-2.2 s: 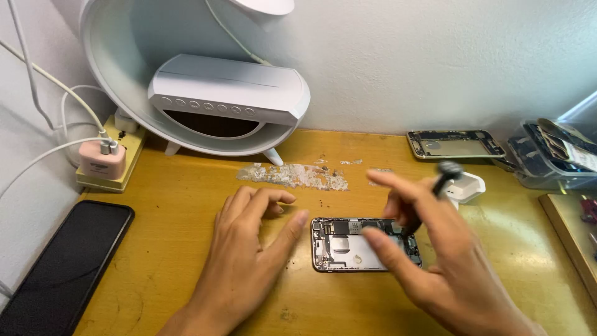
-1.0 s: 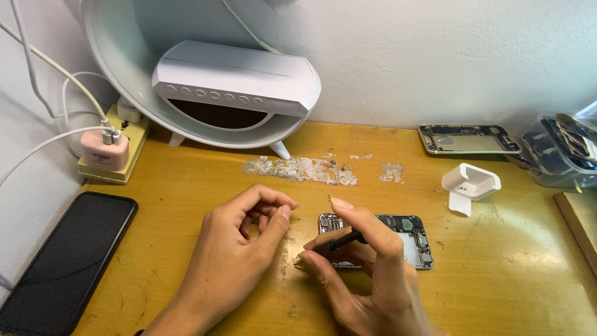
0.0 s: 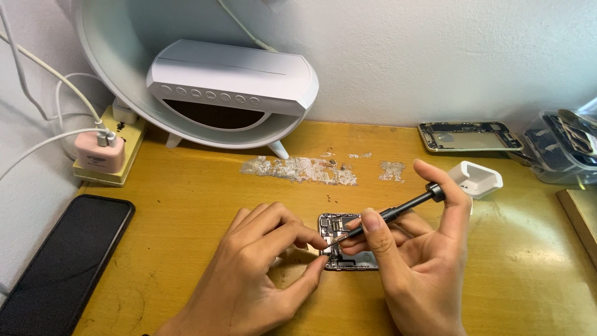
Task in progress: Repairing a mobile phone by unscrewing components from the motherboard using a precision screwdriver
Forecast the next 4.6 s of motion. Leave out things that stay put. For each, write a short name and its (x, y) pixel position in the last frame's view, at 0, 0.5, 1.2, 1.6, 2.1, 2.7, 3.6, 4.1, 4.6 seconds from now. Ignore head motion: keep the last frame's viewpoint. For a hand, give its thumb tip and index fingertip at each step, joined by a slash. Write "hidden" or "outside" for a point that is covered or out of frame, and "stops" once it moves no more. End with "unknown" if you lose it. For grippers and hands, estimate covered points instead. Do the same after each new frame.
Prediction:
black precision screwdriver: (384, 217) (384, 218) (386, 225) (383, 230) (372, 239) (362, 239) (344, 252) (348, 249) (386, 221)
left hand: (324, 258)/(324, 248) (321, 253)/(320, 248) (318, 253)/(318, 248) (333, 273)/(326, 234) (334, 278)/(330, 227) (334, 270)/(330, 232) (329, 279)/(327, 217) (327, 275)/(324, 226) (325, 257)/(325, 246)
right hand: (366, 217)/(416, 169) (364, 217)/(416, 171) (361, 229)/(422, 179) (354, 235)/(415, 183) (348, 247)/(390, 199) (346, 248)/(363, 204) (313, 263)/(353, 217) (313, 262)/(361, 223) (368, 219)/(410, 182)

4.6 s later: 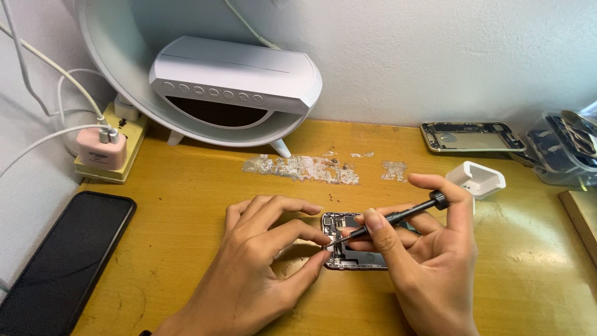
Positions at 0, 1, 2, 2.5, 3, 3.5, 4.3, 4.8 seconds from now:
black precision screwdriver: (389, 220) (390, 221) (376, 242) (355, 246) (353, 244) (345, 251) (387, 221) (383, 222)
left hand: (327, 256)/(327, 245) (322, 255)/(322, 251) (336, 274)/(334, 230) (334, 272)/(338, 239) (334, 274)/(337, 228) (332, 274)/(324, 215) (334, 274)/(324, 219) (334, 274)/(324, 220)
right hand: (371, 219)/(414, 182) (366, 222)/(413, 184) (347, 244)/(391, 204) (338, 256)/(348, 209) (339, 248)/(356, 199) (323, 255)/(355, 204) (370, 223)/(416, 170) (367, 223)/(403, 174)

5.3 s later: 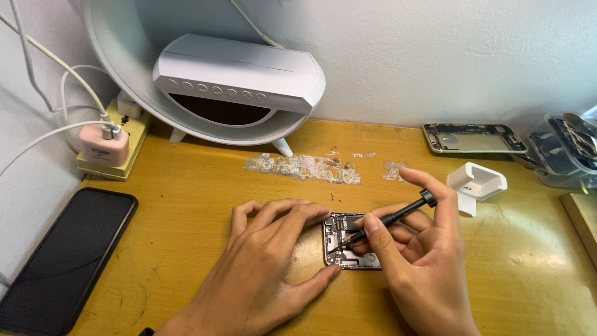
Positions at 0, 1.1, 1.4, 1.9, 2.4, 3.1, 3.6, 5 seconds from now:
black precision screwdriver: (384, 221) (348, 245) (349, 235) (347, 242) (350, 240) (357, 239) (350, 249) (396, 229)
left hand: (337, 274)/(325, 218) (330, 270)/(326, 215) (336, 272)/(326, 215) (334, 269)/(324, 225) (327, 275)/(330, 217) (337, 272)/(326, 217) (332, 271)/(325, 217) (325, 249)/(320, 245)
right hand: (369, 223)/(403, 175) (323, 253)/(326, 207) (332, 243)/(329, 200) (327, 251)/(322, 212) (336, 253)/(330, 208) (341, 249)/(351, 191) (324, 262)/(358, 221) (376, 227)/(423, 191)

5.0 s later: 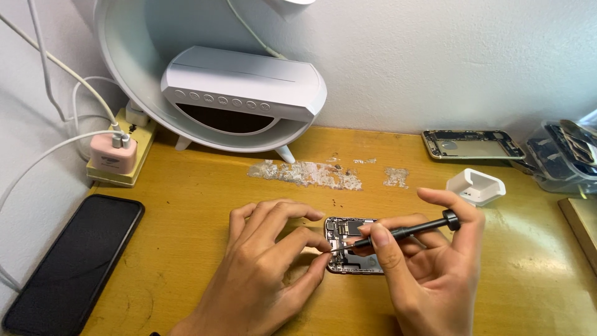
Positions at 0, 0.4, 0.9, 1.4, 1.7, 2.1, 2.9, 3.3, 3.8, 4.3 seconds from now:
black precision screwdriver: (396, 234) (395, 235) (394, 235) (392, 244) (388, 246) (366, 237) (362, 238) (366, 239) (351, 226) (350, 224)
left hand: (327, 254)/(323, 250) (326, 255)/(322, 251) (326, 255)/(322, 252) (339, 276)/(336, 228) (338, 275)/(338, 239) (338, 275)/(334, 243) (338, 279)/(325, 228) (341, 277)/(326, 229) (329, 252)/(303, 194) (332, 255)/(306, 200)
right hand: (377, 232)/(422, 197) (374, 235)/(421, 199) (374, 235)/(420, 199) (363, 242)/(411, 208) (363, 242)/(402, 211) (347, 249)/(352, 200) (341, 243)/(339, 213) (347, 250)/(362, 192) (327, 234)/(363, 217) (327, 230)/(361, 211)

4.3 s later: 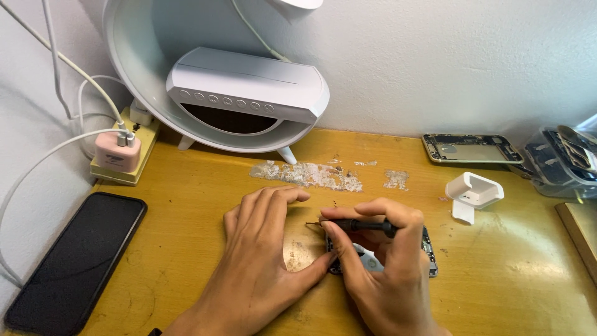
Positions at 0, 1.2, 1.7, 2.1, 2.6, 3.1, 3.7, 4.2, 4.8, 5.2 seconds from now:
black precision screwdriver: (353, 225) (388, 225) (389, 225) (391, 225) (391, 227) (390, 227) (387, 230) (391, 227) (384, 226) (381, 226)
left hand: (334, 255)/(309, 201) (323, 250)/(321, 241) (323, 249)/(319, 244) (327, 250)/(324, 243) (327, 249)/(322, 244) (326, 250)/(320, 244) (326, 247)/(319, 243) (338, 264)/(325, 218) (340, 275)/(330, 232) (342, 275)/(331, 232)
right hand: (329, 230)/(364, 212) (365, 223)/(407, 194) (366, 223)/(408, 194) (368, 221)/(410, 194) (369, 222)/(408, 195) (368, 223)/(407, 196) (364, 228)/(405, 199) (362, 225)/(421, 189) (356, 226)/(402, 190) (354, 227)/(399, 190)

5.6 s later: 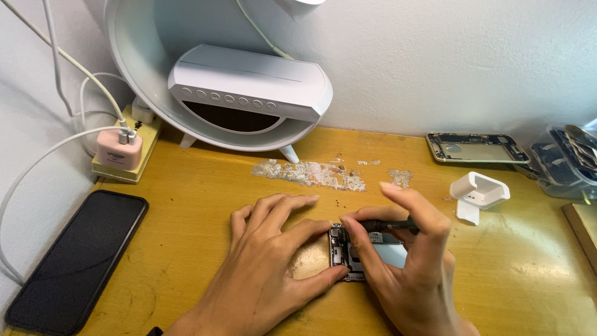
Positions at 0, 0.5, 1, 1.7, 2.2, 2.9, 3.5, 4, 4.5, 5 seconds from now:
black precision screwdriver: (379, 226) (392, 217) (394, 213) (397, 212) (391, 219) (389, 221) (385, 227) (376, 232) (374, 231) (388, 212)
left hand: (344, 276)/(333, 232) (346, 277)/(333, 234) (345, 276)/(332, 231) (343, 275)/(331, 232) (329, 254)/(327, 243) (327, 254)/(323, 244) (327, 257)/(324, 250) (331, 257)/(328, 256) (337, 262)/(333, 248) (342, 273)/(335, 258)
right hand: (350, 227)/(395, 190) (360, 215)/(408, 177) (364, 209)/(411, 173) (367, 208)/(415, 172) (364, 216)/(411, 171) (361, 219)/(408, 172) (355, 226)/(402, 181) (342, 243)/(403, 195) (341, 242)/(404, 192) (359, 227)/(417, 177)

